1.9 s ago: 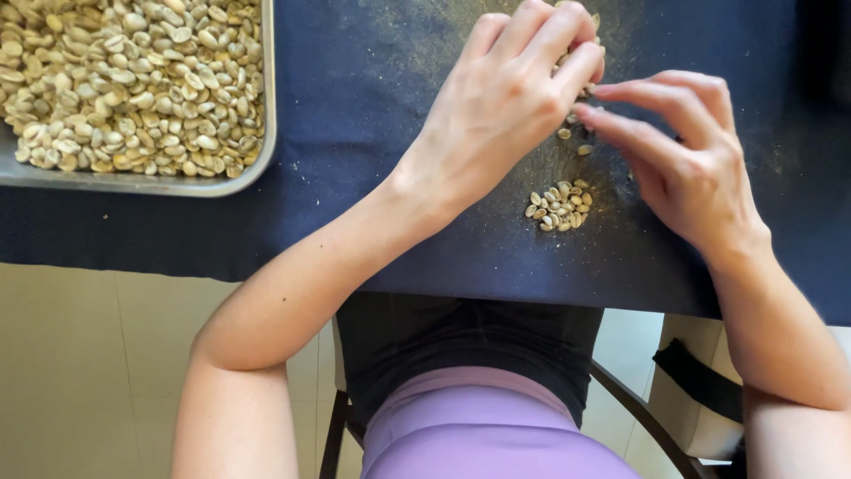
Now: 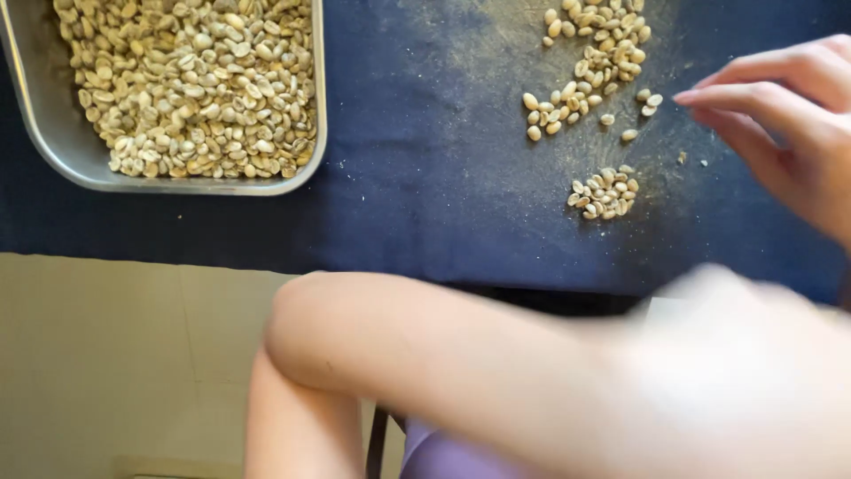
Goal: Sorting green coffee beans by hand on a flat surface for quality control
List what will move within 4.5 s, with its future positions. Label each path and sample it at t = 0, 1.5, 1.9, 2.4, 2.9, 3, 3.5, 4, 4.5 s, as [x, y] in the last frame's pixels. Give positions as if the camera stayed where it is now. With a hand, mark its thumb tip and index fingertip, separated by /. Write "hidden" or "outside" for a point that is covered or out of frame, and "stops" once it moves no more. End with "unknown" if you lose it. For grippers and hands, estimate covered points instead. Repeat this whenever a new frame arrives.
left hand: [780, 422]/[800, 418] [612, 103]/[613, 110] [608, 97]/[602, 85] [602, 95]/[591, 81] [594, 95]/[584, 82] [594, 95]/[586, 79] [587, 88]/[591, 74] [594, 75]/[585, 78] [587, 92]/[583, 80]
right hand: [697, 112]/[684, 97] [672, 106]/[651, 115] [678, 121]/[671, 118] [645, 151]/[652, 124] [641, 154]/[632, 145] [645, 154]/[637, 144] [639, 161]/[629, 144] [641, 141]/[626, 138] [654, 124]/[646, 99]

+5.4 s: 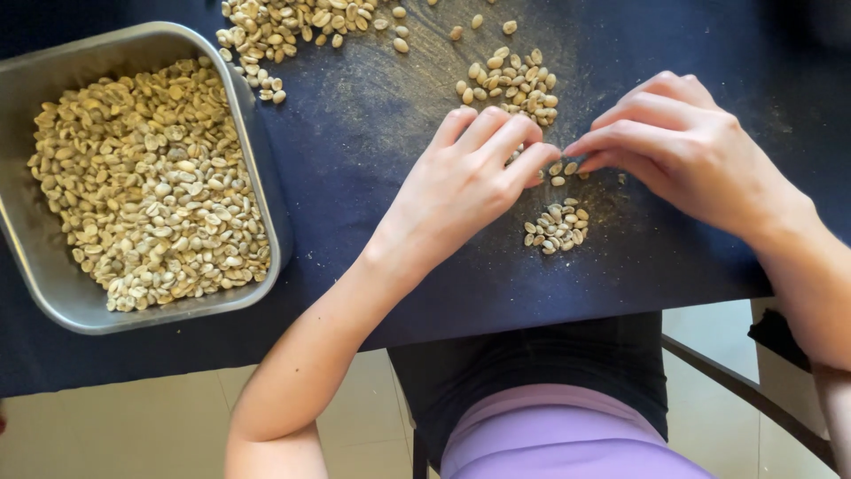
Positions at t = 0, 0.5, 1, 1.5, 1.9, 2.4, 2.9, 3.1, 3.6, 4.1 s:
left hand: [537, 155]/[541, 156] [540, 160]/[537, 172] [544, 162]/[537, 174] [501, 127]/[506, 106] [474, 166]/[461, 144] [466, 189]/[460, 162] [495, 176]/[496, 172] [481, 205]/[471, 177] [491, 174]/[482, 167] [497, 157]/[484, 151]
right hand: [589, 157]/[574, 150] [595, 154]/[575, 161] [580, 182]/[573, 173] [575, 143]/[545, 128] [584, 156]/[550, 155] [569, 181]/[539, 165] [578, 162]/[532, 149] [568, 179]/[521, 166] [581, 159]/[535, 164] [573, 157]/[528, 160]

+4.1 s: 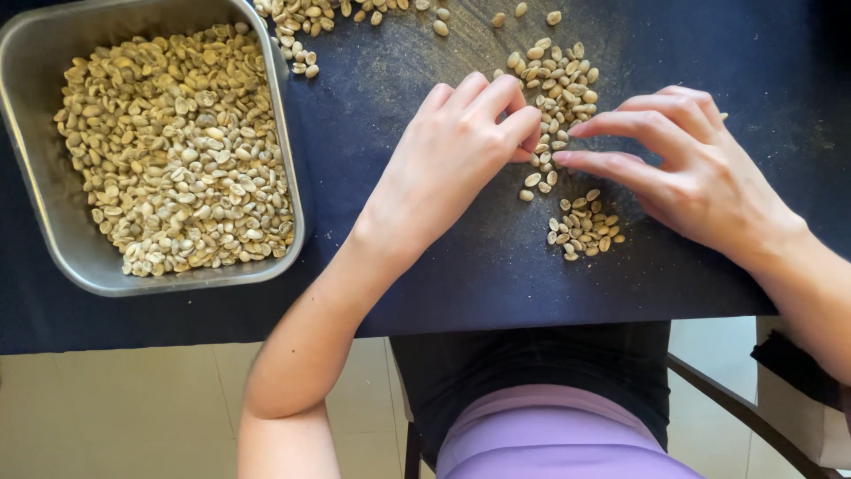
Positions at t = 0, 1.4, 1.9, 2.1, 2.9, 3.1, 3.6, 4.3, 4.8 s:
pale green coffee bean: hidden [573, 165] [592, 150] [599, 143] hidden hidden hidden hidden hidden
left hand: [529, 148]/[517, 141] [534, 156]/[522, 144] [582, 134]/[569, 151] [582, 141]/[565, 138] [542, 146]/[528, 136] [526, 142]/[525, 135] [520, 211]/[521, 177] [533, 206]/[528, 179] [540, 183]/[533, 178]
right hand: [609, 154]/[562, 153] [586, 168]/[591, 149] [598, 172]/[598, 151] [622, 159]/[602, 144] [700, 93]/[704, 92] [653, 132]/[609, 134] [609, 173]/[577, 167] [624, 157]/[590, 162] [599, 166]/[590, 166]

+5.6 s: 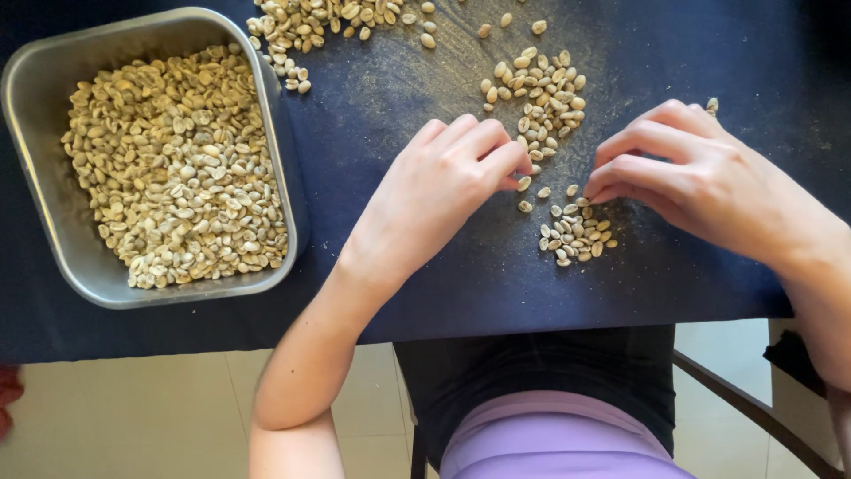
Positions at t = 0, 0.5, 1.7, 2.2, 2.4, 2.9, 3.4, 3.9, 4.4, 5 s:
pale green coffee bean: [525, 206] [525, 206] [525, 206] [523, 216] [523, 218] [521, 218] [533, 207] [546, 195] [572, 199] [580, 205]
left hand: [515, 179]/[511, 173] [514, 213]/[520, 181] [519, 228]/[510, 186] [519, 222]/[514, 202] [517, 222]/[510, 203] [517, 235]/[506, 203] [524, 217]/[512, 196] [546, 197]/[534, 183] [562, 204]/[562, 197] [564, 216]/[571, 203]
right hand: [607, 192]/[592, 192] [655, 124]/[645, 127] [582, 216]/[541, 207] [580, 212]/[539, 208] [583, 207]/[540, 208] [583, 213]/[539, 191] [589, 198]/[563, 195] [579, 203]/[577, 187] [600, 211]/[586, 198] [621, 219]/[601, 202]

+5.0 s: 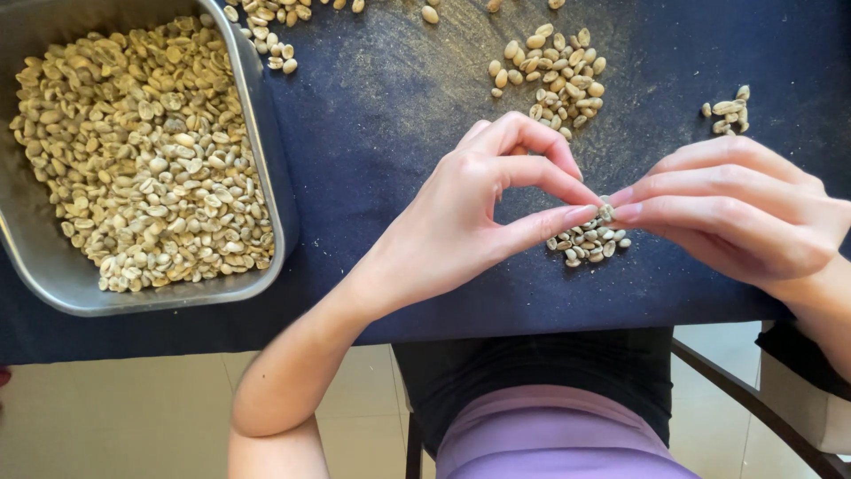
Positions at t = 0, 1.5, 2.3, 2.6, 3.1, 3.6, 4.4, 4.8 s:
left hand: [586, 222]/[594, 206] [589, 228]/[590, 216] [583, 218]/[585, 212] [582, 219]/[581, 208] [518, 154]/[526, 132] [540, 181]/[545, 164] [542, 182]/[540, 160] [556, 219]/[555, 191]
right hand: [647, 224]/[624, 204] [649, 227]/[617, 202] [622, 210]/[602, 207] [615, 206]/[607, 193] [603, 182]/[583, 159] [636, 207]/[585, 228] [598, 230]/[576, 226] [620, 202]/[604, 211]

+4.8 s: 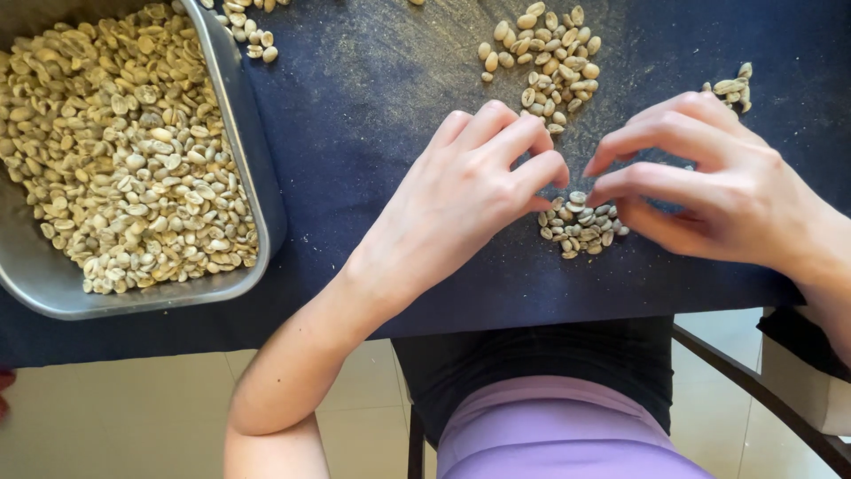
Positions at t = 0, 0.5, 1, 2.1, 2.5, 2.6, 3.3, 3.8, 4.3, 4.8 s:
pale green coffee bean: hidden hidden hidden [539, 152] [539, 152] [539, 152] [539, 152] [539, 152] [540, 161] [540, 169]
left hand: [549, 207]/[547, 178] [499, 119]/[516, 102] [518, 168]/[517, 152] [508, 143]/[517, 134] [513, 140]/[519, 132] [515, 138]/[519, 132] [522, 145]/[519, 151] [519, 145]/[520, 138] [528, 138]/[527, 145] [522, 153]/[521, 163]
right hand: [614, 188]/[598, 197] [603, 139]/[580, 108] [593, 142]/[581, 127] [583, 173]/[571, 151] [600, 178]/[571, 175] [604, 170]/[573, 174] [583, 184]/[570, 171] [602, 168]/[575, 167] [587, 188]/[566, 177] [588, 181]/[578, 166]

